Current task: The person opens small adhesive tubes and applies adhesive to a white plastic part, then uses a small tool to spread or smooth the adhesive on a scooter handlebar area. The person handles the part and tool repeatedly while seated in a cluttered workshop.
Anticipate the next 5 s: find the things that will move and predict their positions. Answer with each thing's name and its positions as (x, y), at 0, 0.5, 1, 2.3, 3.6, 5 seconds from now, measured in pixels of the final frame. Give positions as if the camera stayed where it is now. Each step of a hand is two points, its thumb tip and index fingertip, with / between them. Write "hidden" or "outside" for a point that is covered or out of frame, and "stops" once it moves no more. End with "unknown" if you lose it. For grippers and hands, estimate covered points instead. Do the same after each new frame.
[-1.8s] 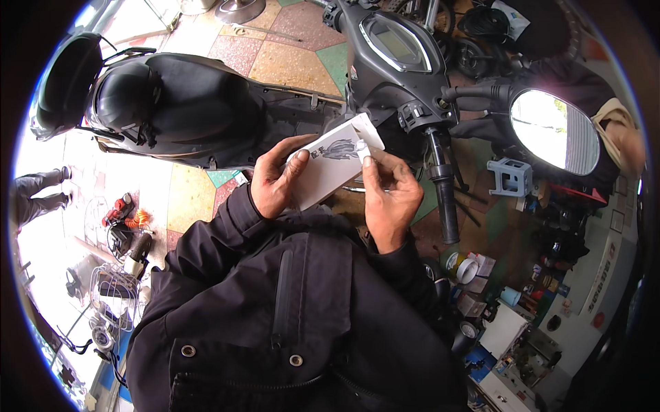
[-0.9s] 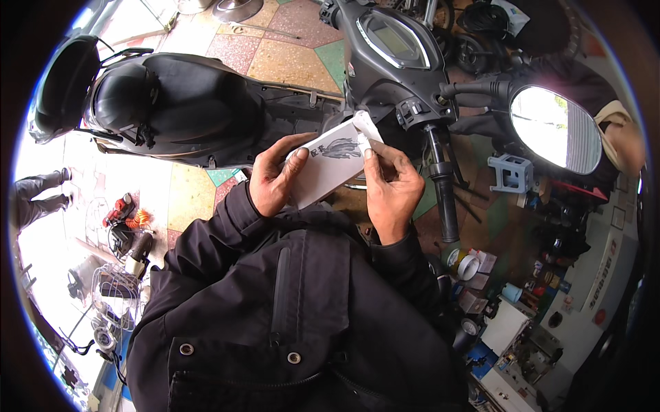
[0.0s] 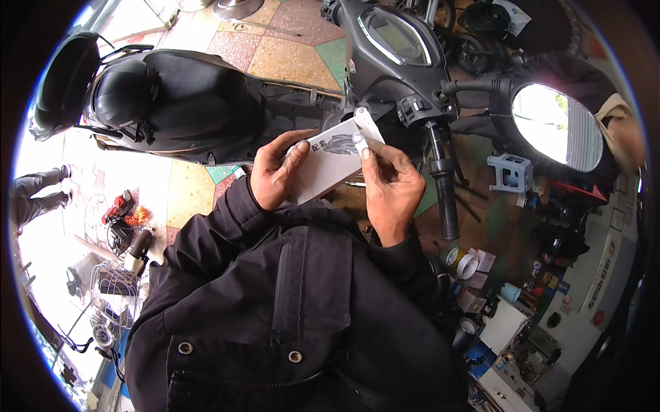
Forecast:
white printed cardboard box: (330, 158) (330, 153) (329, 155) (335, 154) (356, 185) (381, 196)
small white applicator tool: (361, 144) (348, 150) (349, 147) (473, 152) (465, 152) (458, 149)
left hand: (307, 144)/(317, 136) (308, 144)/(316, 131) (309, 146)/(318, 132) (309, 142)/(315, 133) (344, 164)/(348, 162) (379, 185)/(382, 174)
right hand: (363, 154)/(366, 144) (351, 161)/(354, 150) (352, 155)/(354, 145) (472, 153)/(475, 144) (466, 153)/(462, 141) (464, 155)/(460, 145)

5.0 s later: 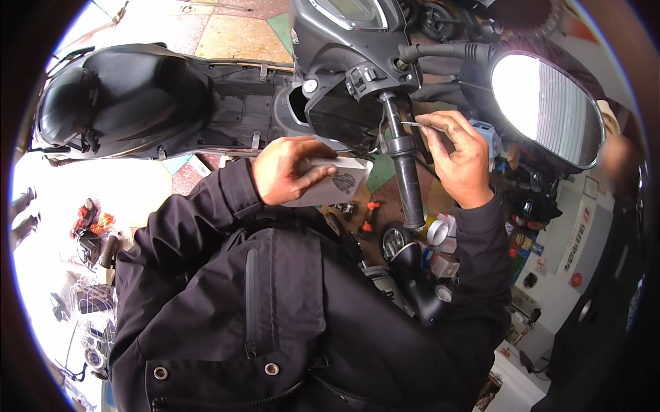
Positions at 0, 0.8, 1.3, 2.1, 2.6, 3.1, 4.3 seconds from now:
white printed cardboard box: (332, 182) hidden hidden hidden (380, 171) hidden hidden
small white applicator tool: (421, 125) (414, 133) (414, 134) (420, 133) (428, 132) (436, 129) (427, 131)
left hand: (328, 170)/(333, 157) (363, 193)/(400, 146) (362, 187)/(402, 146) (366, 188)/(404, 143) (365, 188)/(402, 144) (362, 186)/(402, 146) (362, 190)/(402, 139)
right hand: (428, 131)/(423, 120) (426, 142)/(417, 131) (426, 140)/(415, 132) (427, 132)/(416, 128) (435, 130)/(425, 126) (433, 129)/(425, 118) (432, 131)/(428, 128)

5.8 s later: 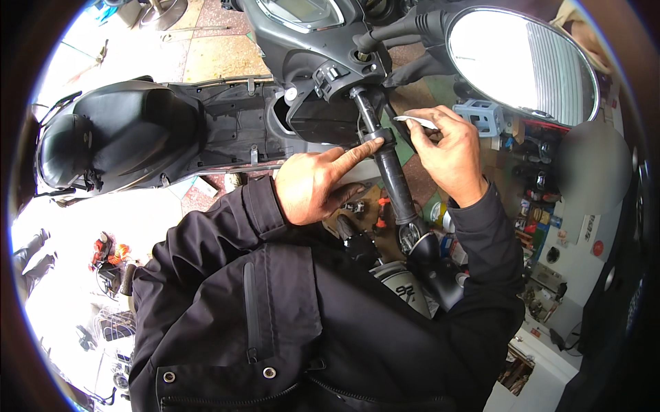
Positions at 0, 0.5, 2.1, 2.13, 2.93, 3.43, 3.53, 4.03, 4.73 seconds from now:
white printed cardboard box: hidden hidden hidden hidden (362, 172) (363, 171) (364, 171) (279, 163) (268, 146)
small white applicator tool: (417, 122) (405, 128) (422, 118) (422, 118) (407, 126) (417, 126) (433, 122) (345, 183) (269, 161)
left hand: (349, 191)/(376, 141) (350, 192)/(378, 141) (352, 191)/(378, 141) (352, 191)/(378, 141) (353, 190)/(379, 140) (352, 189)/(378, 141) (352, 189)/(377, 141) (264, 154)/(263, 139) (258, 168)/(255, 149)
right hand: (414, 121)/(412, 113) (403, 130)/(399, 124) (419, 124)/(412, 107) (418, 125)/(412, 107) (404, 129)/(397, 122) (416, 127)/(410, 121) (431, 126)/(425, 120) (340, 185)/(346, 173) (265, 174)/(268, 156)

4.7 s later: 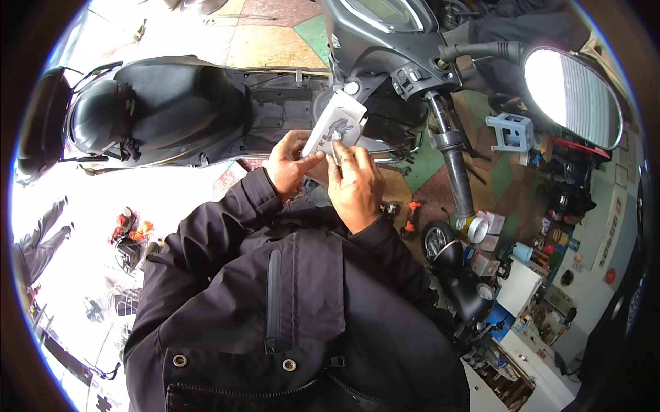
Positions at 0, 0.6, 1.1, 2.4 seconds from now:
white printed cardboard box: (332, 134) (321, 137) stops
small white applicator tool: (336, 147) (318, 146) stops
black throttle grip: (457, 174) (454, 165) (447, 136) (447, 134)
left hand: (322, 153)/(317, 135) (305, 148)/(306, 139) stops
right hand: (331, 160)/(336, 142) (446, 165)/(467, 149) (438, 138)/(453, 130) (428, 117)/(447, 117)

